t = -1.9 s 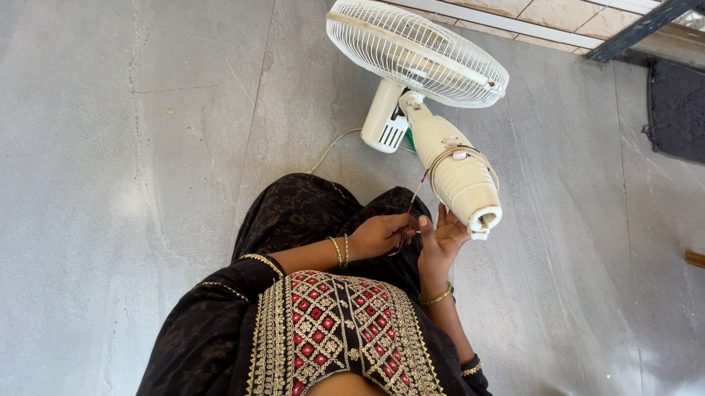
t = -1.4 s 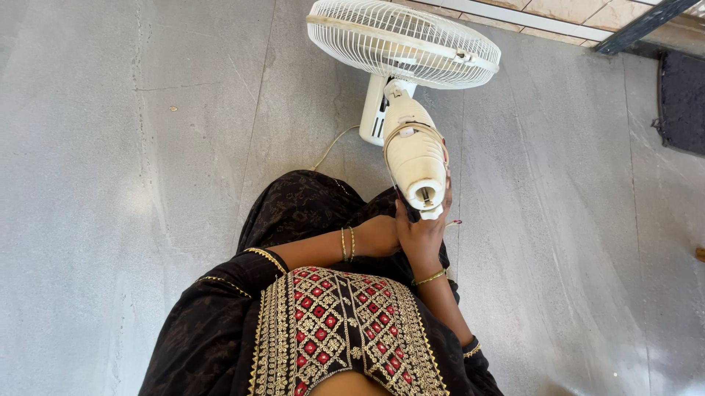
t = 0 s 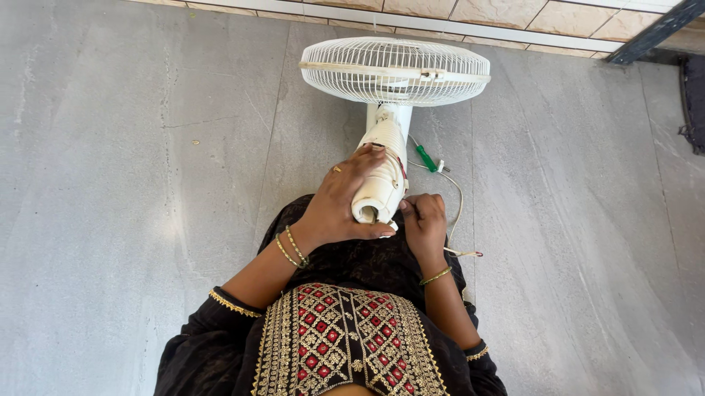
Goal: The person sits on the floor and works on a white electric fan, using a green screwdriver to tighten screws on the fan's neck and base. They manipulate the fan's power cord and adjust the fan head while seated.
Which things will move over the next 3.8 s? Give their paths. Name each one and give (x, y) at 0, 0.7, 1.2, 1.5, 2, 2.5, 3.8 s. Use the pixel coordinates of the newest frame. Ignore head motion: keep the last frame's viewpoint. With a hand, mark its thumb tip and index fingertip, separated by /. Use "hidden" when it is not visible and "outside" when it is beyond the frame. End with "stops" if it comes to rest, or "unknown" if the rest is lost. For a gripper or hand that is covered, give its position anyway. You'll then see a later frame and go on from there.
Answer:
white electric fan: (388, 116) (387, 118) (390, 119) (392, 119) (400, 118) (398, 115) (378, 130)
white power cord: (403, 176) (418, 181) (422, 176) (426, 169) (432, 173) (438, 162) (436, 193)
left hand: (393, 234)/(383, 157) (402, 239)/(370, 149) (399, 245)/(376, 159) (391, 229)/(382, 151) (427, 177)/(411, 150) (433, 156)/(420, 154) (437, 191)/(434, 185)
right hand: (401, 202)/(408, 204) (440, 170)/(430, 183) (458, 154)/(432, 169) (456, 165)/(422, 164) (440, 163)/(425, 176) (430, 166)/(440, 153) (453, 233)/(459, 246)

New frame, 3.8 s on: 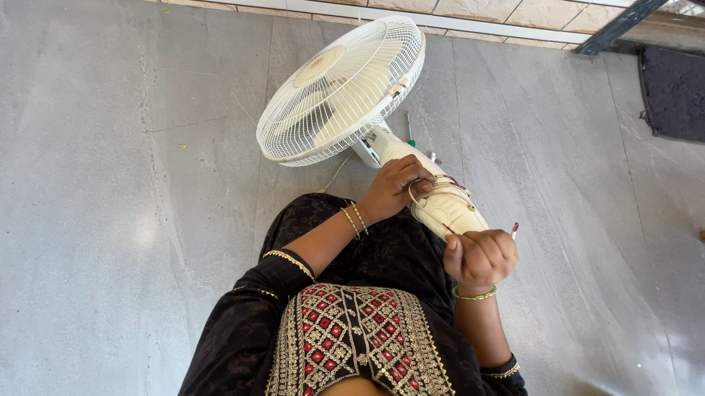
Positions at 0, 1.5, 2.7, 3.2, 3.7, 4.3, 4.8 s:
white electric fan: (369, 130) (378, 118) (372, 118) (369, 114) (360, 115) (357, 115) (347, 116)
white power cord: (432, 189) (432, 171) (422, 179) (406, 172) (389, 167) (367, 176) (354, 180)
left hand: (433, 187)/(428, 181) (434, 189)/(422, 161) (422, 204)/(414, 197) (424, 206)/(423, 199) (427, 207)/(429, 208) (397, 223)/(395, 200) (378, 209)/(376, 191)
right hand: (453, 229)/(459, 242) (479, 184)/(494, 178) (464, 194)/(512, 175) (434, 211)/(489, 173) (436, 205)/(448, 189) (428, 200)/(412, 183) (417, 197)/(391, 188)

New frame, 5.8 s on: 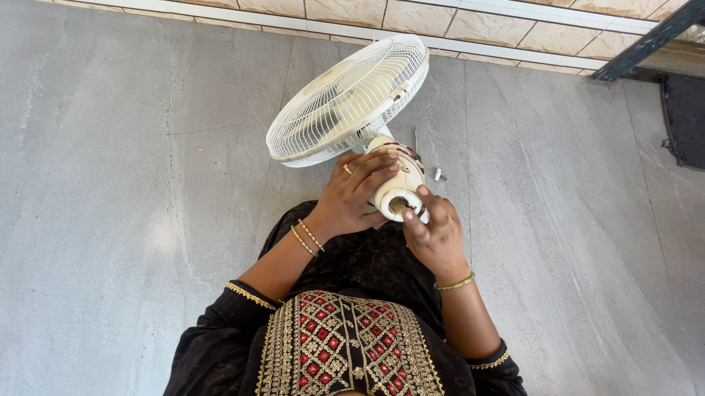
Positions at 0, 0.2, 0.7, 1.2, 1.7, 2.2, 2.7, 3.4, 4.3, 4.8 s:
white plastic screw knob: (423, 216) (424, 210) (428, 208) (430, 208) (431, 204) (432, 202) (431, 199) stops
left hand: (395, 212)/(396, 166) (393, 208)/(392, 164) (412, 219)/(405, 191) (410, 220)/(415, 191) (414, 212)/(398, 194) (413, 207)/(402, 185) (411, 205)/(401, 183) (407, 207)/(400, 182) (409, 201)/(397, 177) (404, 202)/(393, 180)
right hand: (410, 210)/(405, 210) (395, 222)/(441, 202) (421, 217)/(430, 198) (408, 213)/(423, 211) (421, 206)/(434, 195) (418, 203)/(421, 206) (422, 217)/(425, 212) (427, 198)/(438, 190) (429, 194)/(438, 189) (417, 212)/(423, 205)

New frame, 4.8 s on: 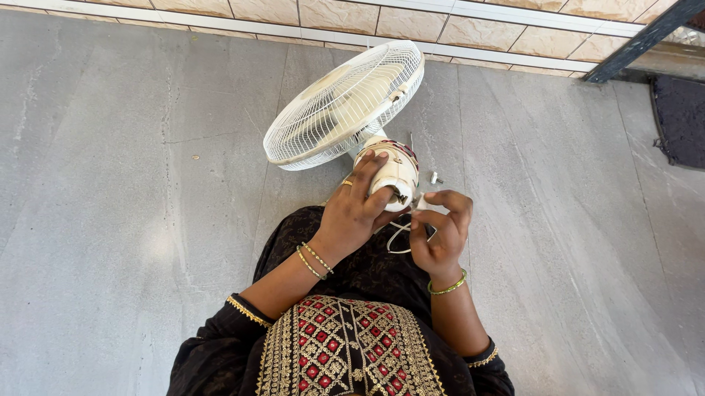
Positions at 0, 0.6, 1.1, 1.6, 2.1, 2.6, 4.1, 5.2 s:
white electric fan: (362, 130) (362, 130) (362, 129) (363, 129) (363, 130) (363, 128) (318, 119) (316, 101)
white plastic screw knob: (423, 204) (424, 203) (425, 202) (425, 204) (425, 205) (424, 209) (403, 184) (402, 138)
left hand: (399, 208)/(388, 187) (398, 207)/(393, 189) (400, 205)/(393, 192) (400, 208)/(395, 191) (401, 209)/(395, 192) (398, 209)/(394, 194) (377, 195)/(370, 173) (377, 155)/(369, 101)
right hand: (413, 219)/(419, 212) (426, 206)/(435, 192) (424, 203)/(427, 192) (417, 210)/(429, 193) (421, 215)/(434, 195) (409, 214)/(428, 199) (406, 187)/(403, 178) (407, 113)/(404, 138)

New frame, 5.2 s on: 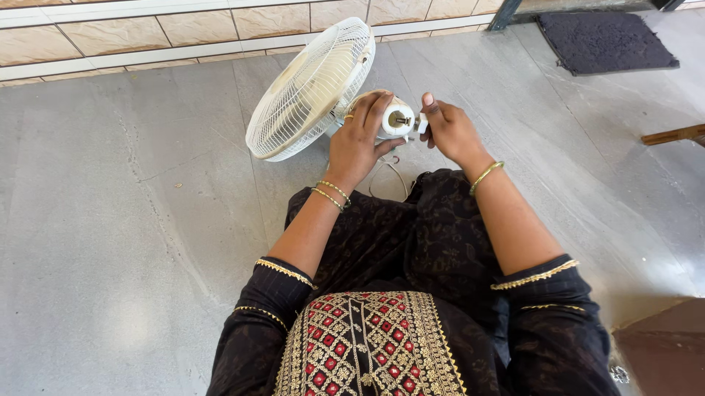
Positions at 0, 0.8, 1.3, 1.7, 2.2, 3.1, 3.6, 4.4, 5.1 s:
white electric fan: (336, 105) (337, 106) (362, 105) stops
white plastic screw knob: (422, 123) (429, 111) (445, 139) (452, 153) (458, 159) (457, 159) (459, 167) (460, 166) (455, 146)
left hand: (405, 144)/(390, 93) (410, 138)/(392, 85) (423, 158)/(405, 106) (426, 167)/(410, 116) (431, 175)/(418, 120) (432, 171)/(418, 119) (432, 179)/(423, 127) (428, 183)/(420, 131) (426, 167)/(410, 116)
right hand: (424, 98)/(422, 123) (427, 111)/(435, 112) (442, 145)/(447, 136) (450, 170)/(464, 154) (448, 170)/(471, 152) (486, 166)/(450, 155) (477, 142)/(442, 171) (458, 173)/(457, 161) (452, 134)/(448, 157)

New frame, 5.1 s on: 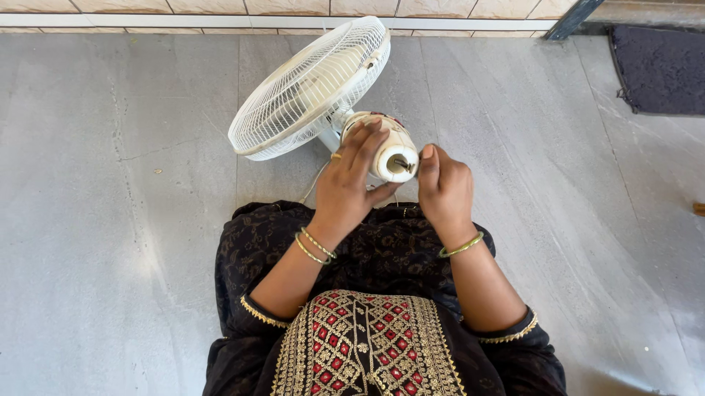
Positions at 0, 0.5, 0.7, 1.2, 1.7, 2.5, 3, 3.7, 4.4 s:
white electric fan: (337, 113) (334, 110) (334, 108) (340, 129) (341, 128) (329, 148) (319, 160) (336, 141) (341, 117)
white power cord: (381, 118) (363, 215) (370, 209) (403, 216) (388, 149) (388, 149) (388, 149) (397, 209) (391, 144)
white plastic screw knob: (429, 164) (425, 149) (425, 149) (425, 149) (408, 199) (373, 259) (373, 259) (373, 259) hidden
left hand: (398, 182)/(383, 129) (406, 169)/(381, 107) (403, 171)/(377, 109) (402, 203)/(389, 145) (381, 213)/(387, 184) (358, 263)/(353, 242) (331, 294)/(316, 282) (363, 238)/(360, 210) (414, 218)/(374, 168)
right hand: (428, 149)/(424, 172) (366, 174)/(361, 164) (367, 183)/(362, 187) (415, 184)/(417, 177) (404, 204)/(419, 191) (382, 269)/(384, 229) (437, 167)/(436, 167) (432, 227)/(417, 210) (392, 158)/(401, 147)

